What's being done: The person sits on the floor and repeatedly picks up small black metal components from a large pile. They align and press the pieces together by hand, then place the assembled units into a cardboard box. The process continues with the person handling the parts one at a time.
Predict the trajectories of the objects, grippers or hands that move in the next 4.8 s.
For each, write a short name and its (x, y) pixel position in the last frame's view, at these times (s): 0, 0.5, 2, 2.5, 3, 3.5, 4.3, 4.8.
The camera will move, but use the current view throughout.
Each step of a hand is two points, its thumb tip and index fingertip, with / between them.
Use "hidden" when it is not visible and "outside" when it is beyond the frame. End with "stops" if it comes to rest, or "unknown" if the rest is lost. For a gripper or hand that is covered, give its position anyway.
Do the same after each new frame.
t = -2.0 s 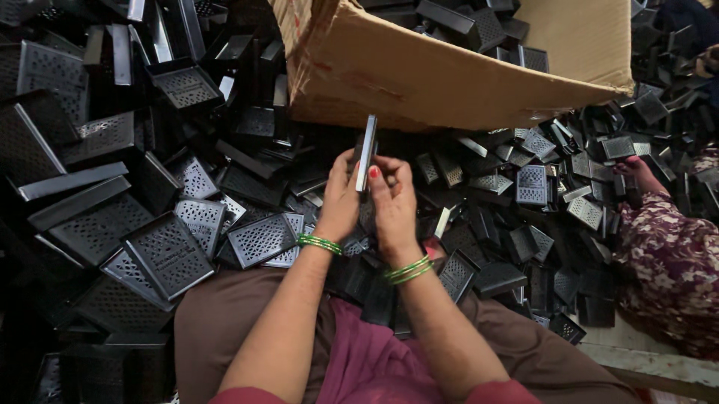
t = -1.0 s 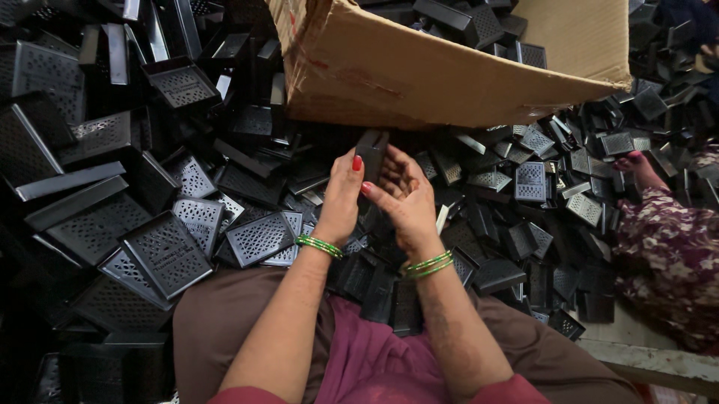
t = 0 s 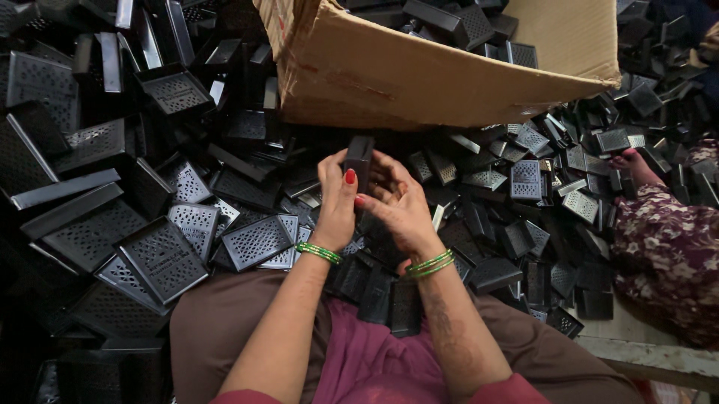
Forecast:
black perforated metal case: (358, 164) (357, 166) (382, 195) (609, 36) hidden hidden hidden hidden
black perforated metal case: hidden hidden hidden hidden hidden (362, 200) (362, 176) (377, 184)
left hand: (349, 175)/(351, 151) (351, 178)/(350, 153) (371, 178)/(361, 178) (304, 171)/(291, 169) (304, 188)/(301, 184) (310, 165)/(311, 170) (370, 194)/(361, 151) (371, 183)/(361, 146)
right hand: (358, 201)/(369, 152) (359, 207)/(369, 156) (402, 173)/(393, 183) (606, 43)/(679, 25) (399, 157)/(413, 147) (379, 194)/(384, 185) (358, 184)/(363, 153) (397, 176)/(386, 154)

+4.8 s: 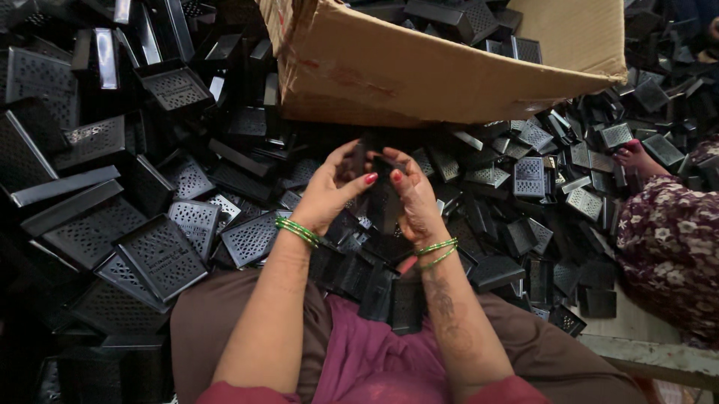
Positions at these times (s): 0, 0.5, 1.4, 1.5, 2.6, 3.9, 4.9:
black perforated metal case: (377, 182) (386, 169) (388, 170) (388, 172) (395, 137) hidden hidden
black perforated metal case: hidden hidden hidden hidden hidden (298, 144) (328, 162)
left hand: (371, 181)/(361, 142) (377, 200)/(374, 159) (384, 209)/(379, 162) (384, 212)/(380, 165) (326, 150)/(305, 160) (325, 138)/(307, 138) (339, 145)/(326, 144)
right hand: (397, 173)/(386, 151) (392, 188)/(400, 137) (378, 196)/(394, 142) (381, 199)/(393, 146) (394, 171)/(419, 148) (328, 174)/(329, 167) (344, 180)/(346, 170)

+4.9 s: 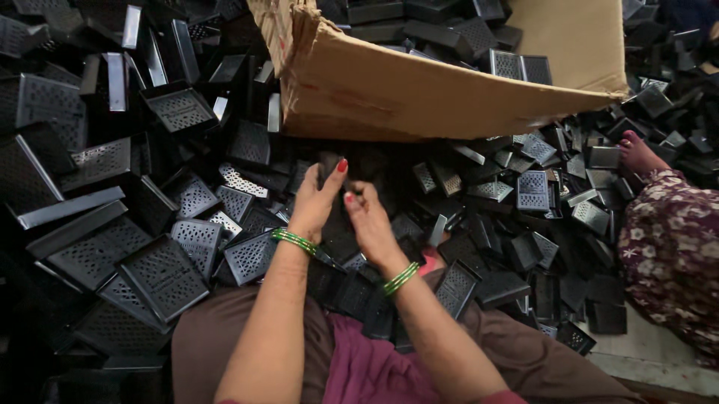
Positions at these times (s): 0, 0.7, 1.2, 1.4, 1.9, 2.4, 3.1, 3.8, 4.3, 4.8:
black perforated metal case: (331, 180) (330, 186) (340, 181) (337, 176) (347, 169) (376, 184) (505, 26) (490, 32) stops
left hand: (342, 165)/(328, 163) (305, 159)/(328, 157) (318, 166)/(343, 159) (319, 170)/(343, 160) (331, 175)/(352, 162) (360, 179)/(350, 181) (318, 203)/(320, 192) (315, 173)/(304, 177) (327, 169)/(326, 175) (303, 157)/(330, 154)
right hand: (347, 200)/(349, 189) (338, 209)/(344, 188) (336, 205)/(349, 167) (336, 207)/(349, 169) (357, 196)/(358, 160) (389, 178)/(386, 183) (527, 53)/(626, 21) (356, 228)/(358, 218) (336, 203)/(353, 178) (334, 204)/(354, 175)

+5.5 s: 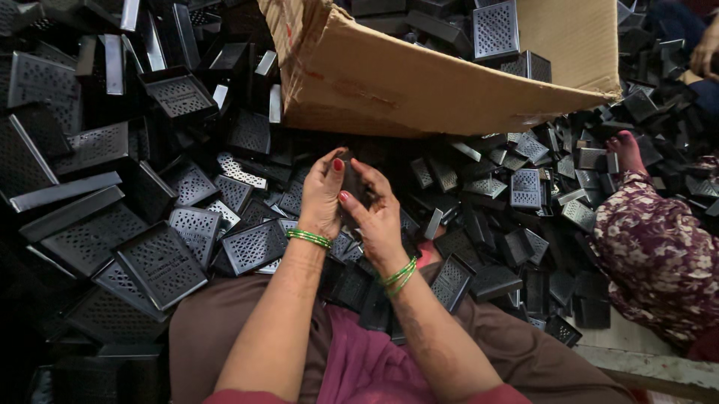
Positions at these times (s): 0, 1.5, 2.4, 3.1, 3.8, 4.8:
black perforated metal case: (351, 182) (360, 173) (361, 201) (352, 201) (354, 206) (336, 190)
left hand: (336, 162)/(343, 152) (373, 190)/(354, 148) (357, 166)/(353, 151) (336, 160)/(336, 165) (330, 152)/(332, 172) (280, 144)/(308, 164)
right hand: (342, 199)/(355, 166) (368, 214)/(375, 171) (364, 200)/(369, 163) (356, 192)/(352, 170) (356, 212)/(349, 184) (355, 210)/(365, 188)

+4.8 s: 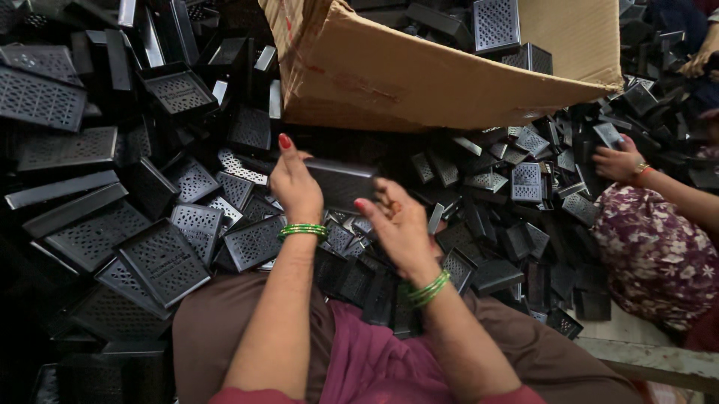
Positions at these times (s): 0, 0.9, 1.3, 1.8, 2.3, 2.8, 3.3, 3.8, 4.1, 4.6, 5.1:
black perforated metal case: hidden (313, 175) (316, 166) (309, 153) (359, 157) (387, 172) (390, 170) (391, 170) (379, 179) (358, 176) (534, 25)
left hand: (284, 139)/(311, 160) (320, 197)/(316, 189) (324, 178)/(312, 173) (300, 154)/(302, 137) (363, 173)/(365, 139) (404, 202)/(377, 159) (416, 221)/(384, 157) (418, 213)/(381, 153) (372, 163)/(364, 156) (326, 148)/(333, 160) (299, 165)/(276, 161)
right hand: (359, 205)/(369, 183) (347, 214)/(354, 196) (344, 222)/(348, 217) (373, 210)/(378, 193) (375, 180)/(393, 145) (395, 179)/(413, 146) (390, 188)/(416, 152) (387, 186)/(403, 156) (401, 172)/(383, 148) (359, 192)/(363, 167) (519, 30)/(574, 2)

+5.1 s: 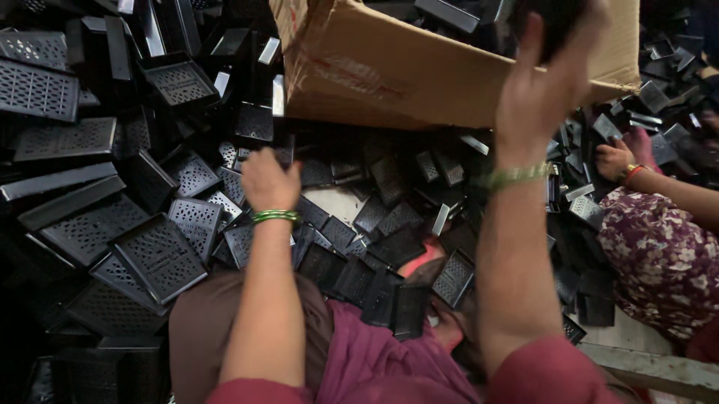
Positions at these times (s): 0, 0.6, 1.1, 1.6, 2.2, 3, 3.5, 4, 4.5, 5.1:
black perforated metal case: hidden hidden hidden (431, 240) (361, 227) (343, 225) (351, 228) (461, 100) (435, 18) hidden
black perforated metal tray: hidden hidden hidden hidden hidden hidden hidden hidden (333, 232) (330, 211)
left hand: (299, 162)/(276, 158) (271, 163)/(266, 156) (319, 177)/(294, 162) (357, 270)/(358, 255) (365, 270)/(353, 218) (331, 214)/(343, 197) (331, 205)/(330, 218) (344, 239)/(324, 227) (329, 241)/(322, 234) (304, 204)/(305, 194)
right hand: (535, 27)/outside (329, 167)/(352, 147) (363, 216)/(376, 184) (448, 282)/(430, 230) (378, 283)/(377, 233) (346, 262)/(355, 221) (357, 233)/(371, 242) (470, 139)/(490, 126) (339, 191)/(366, 160) (351, 201)/(353, 181)

